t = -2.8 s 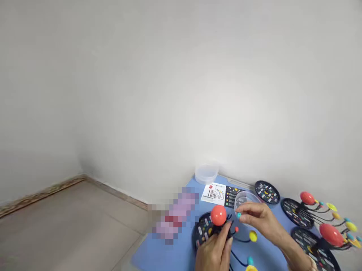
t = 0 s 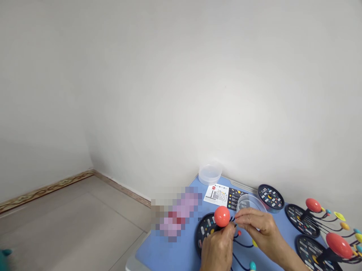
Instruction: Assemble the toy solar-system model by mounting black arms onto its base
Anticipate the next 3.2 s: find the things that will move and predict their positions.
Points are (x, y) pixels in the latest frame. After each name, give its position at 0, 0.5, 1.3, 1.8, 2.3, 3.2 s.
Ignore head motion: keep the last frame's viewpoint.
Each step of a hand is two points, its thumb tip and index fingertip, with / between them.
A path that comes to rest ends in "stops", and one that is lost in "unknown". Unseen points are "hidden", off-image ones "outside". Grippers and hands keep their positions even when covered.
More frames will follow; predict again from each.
left hand: (229, 230)/(235, 235) (229, 231)/(235, 237) (230, 230)/(237, 237) (233, 235)/(234, 225) (232, 238)/(234, 229) (230, 241)/(233, 230)
right hand: (241, 223)/(233, 225) (239, 225)/(233, 227) (239, 224)/(231, 228) (252, 202)/(248, 205) (257, 215)/(252, 218) (234, 218)/(231, 224)

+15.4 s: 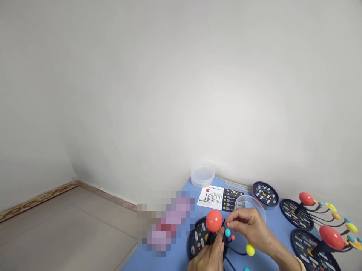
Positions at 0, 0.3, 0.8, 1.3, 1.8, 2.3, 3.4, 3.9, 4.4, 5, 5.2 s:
tiny orange planet ball: hidden (229, 224) (229, 224) (230, 225) (247, 200) (230, 218) hidden hidden hidden hidden hidden
left hand: (218, 247)/(223, 228) (217, 247)/(223, 228) (216, 247)/(223, 228) (216, 246)/(223, 227) (214, 235)/(224, 226) (219, 233)/(225, 230) (216, 233)/(224, 227) (218, 230)/(225, 226) (204, 235)/(204, 225) (235, 229)/(232, 215) (237, 226)/(231, 226)
right hand: (227, 224)/(227, 229) (229, 221)/(227, 227) (228, 224)/(225, 231) (229, 224)/(225, 232) (246, 204)/(245, 204) (230, 217)/(230, 220) (232, 224)/(224, 230) (233, 218)/(228, 224) (233, 213)/(231, 220) (231, 217)/(228, 226) (232, 216)/(229, 224)

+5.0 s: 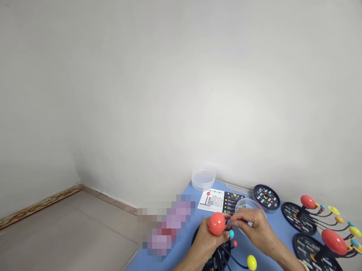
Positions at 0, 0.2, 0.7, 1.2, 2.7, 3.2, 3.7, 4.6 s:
left hand: (235, 233)/(232, 219) (237, 230)/(231, 230) (235, 228)/(230, 232) (236, 231)/(229, 233) (229, 230)/(222, 237) (230, 230)/(223, 239) (232, 230)/(227, 234) (235, 229)/(224, 237)

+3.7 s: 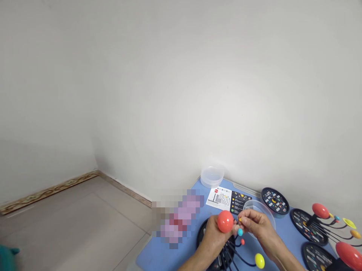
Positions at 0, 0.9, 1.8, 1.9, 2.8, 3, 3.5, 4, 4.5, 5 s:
tiny yellow planet ball: hidden hidden hidden hidden hidden hidden hidden (249, 210) (247, 212) (244, 216)
left hand: (242, 229)/(235, 232) (245, 228)/(234, 235) (239, 228)/(228, 235) (242, 230)/(228, 236) (239, 229)/(228, 234) (240, 228)/(234, 230) (236, 224)/(230, 225) (234, 223)/(232, 235) (235, 222)/(232, 237) (235, 222)/(232, 238)
right hand: (241, 218)/(238, 222) (238, 220)/(238, 225) (245, 224)/(239, 233) (244, 224)/(239, 233) (240, 223)/(236, 231) (243, 220)/(237, 212) (259, 215)/(254, 218) (249, 210)/(246, 209) (249, 212)/(244, 210) (244, 222)/(242, 215)

